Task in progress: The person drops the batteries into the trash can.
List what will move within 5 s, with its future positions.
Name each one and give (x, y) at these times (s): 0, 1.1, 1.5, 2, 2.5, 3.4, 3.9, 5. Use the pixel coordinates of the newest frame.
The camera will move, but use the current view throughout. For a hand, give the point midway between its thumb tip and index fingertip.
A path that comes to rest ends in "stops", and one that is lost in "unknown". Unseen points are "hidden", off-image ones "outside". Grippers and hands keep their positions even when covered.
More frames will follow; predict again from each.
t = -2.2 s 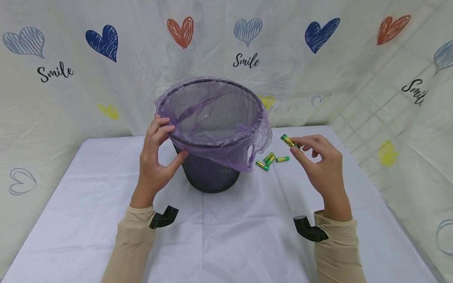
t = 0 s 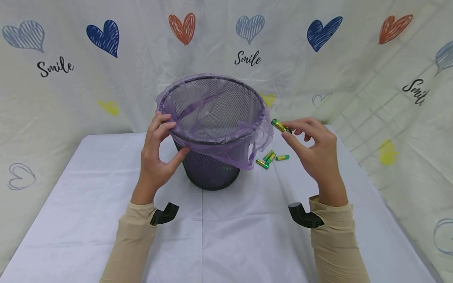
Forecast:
green and gold battery: (280, 126) (271, 121) (266, 119) (262, 117) (258, 116) (256, 116) (255, 117) (251, 122)
right hand: (290, 128) (280, 124) (275, 121) (271, 120) (268, 119) (266, 118) (267, 118) (269, 116)

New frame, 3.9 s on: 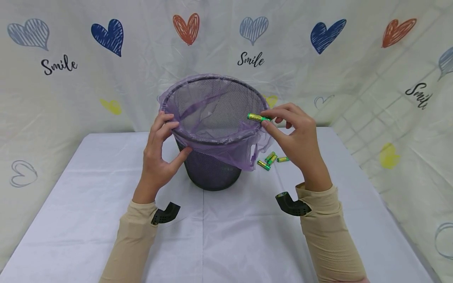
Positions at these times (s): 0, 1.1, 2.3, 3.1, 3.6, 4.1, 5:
right hand: (270, 119) (273, 117) (279, 120) (284, 123) (286, 125) (290, 128) (294, 132)

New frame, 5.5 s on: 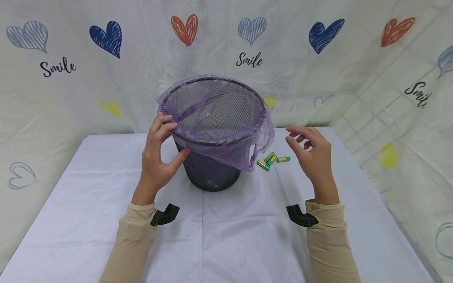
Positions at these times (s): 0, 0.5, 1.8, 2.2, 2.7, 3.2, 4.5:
right hand: (295, 134) (296, 134) (297, 139) (296, 140) (295, 142) (294, 145) (291, 151)

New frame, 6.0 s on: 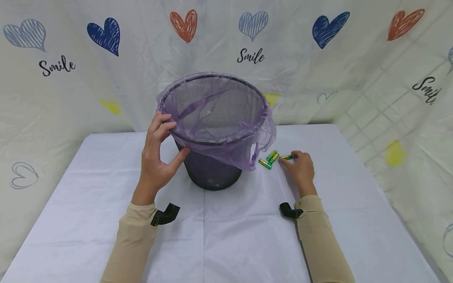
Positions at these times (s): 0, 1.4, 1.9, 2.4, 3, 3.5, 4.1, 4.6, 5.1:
green and gold battery: (287, 157) (287, 156) (286, 153) (286, 149) (288, 145) (288, 144) (289, 140) (290, 135) (289, 131)
right hand: (293, 157) (293, 155) (293, 153) (293, 149) (295, 145) (294, 142) (295, 140) (295, 135) (297, 134)

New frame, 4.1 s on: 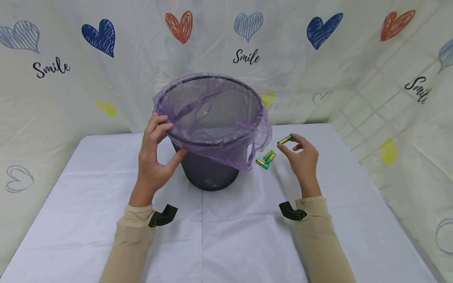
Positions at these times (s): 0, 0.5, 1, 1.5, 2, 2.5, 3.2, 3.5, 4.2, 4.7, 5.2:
green and gold battery: (285, 140) (286, 135) (285, 132) (284, 124) (284, 119) (279, 115) (270, 112) (271, 110) (264, 106) (255, 104) (251, 106)
right hand: (291, 140) (291, 135) (292, 134) (292, 127) (292, 121) (287, 117) (278, 113) (278, 112) (271, 107) (262, 105) (259, 107)

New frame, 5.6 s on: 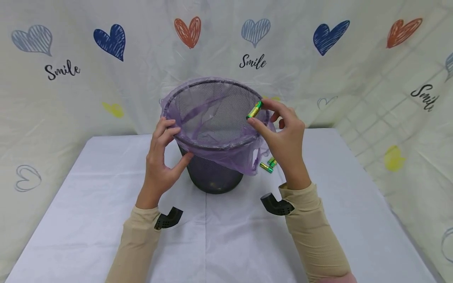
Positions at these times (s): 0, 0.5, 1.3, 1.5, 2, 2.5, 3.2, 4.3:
right hand: (262, 111) (259, 111) (260, 112) (262, 111) (269, 112) (276, 115) (281, 118) (286, 127)

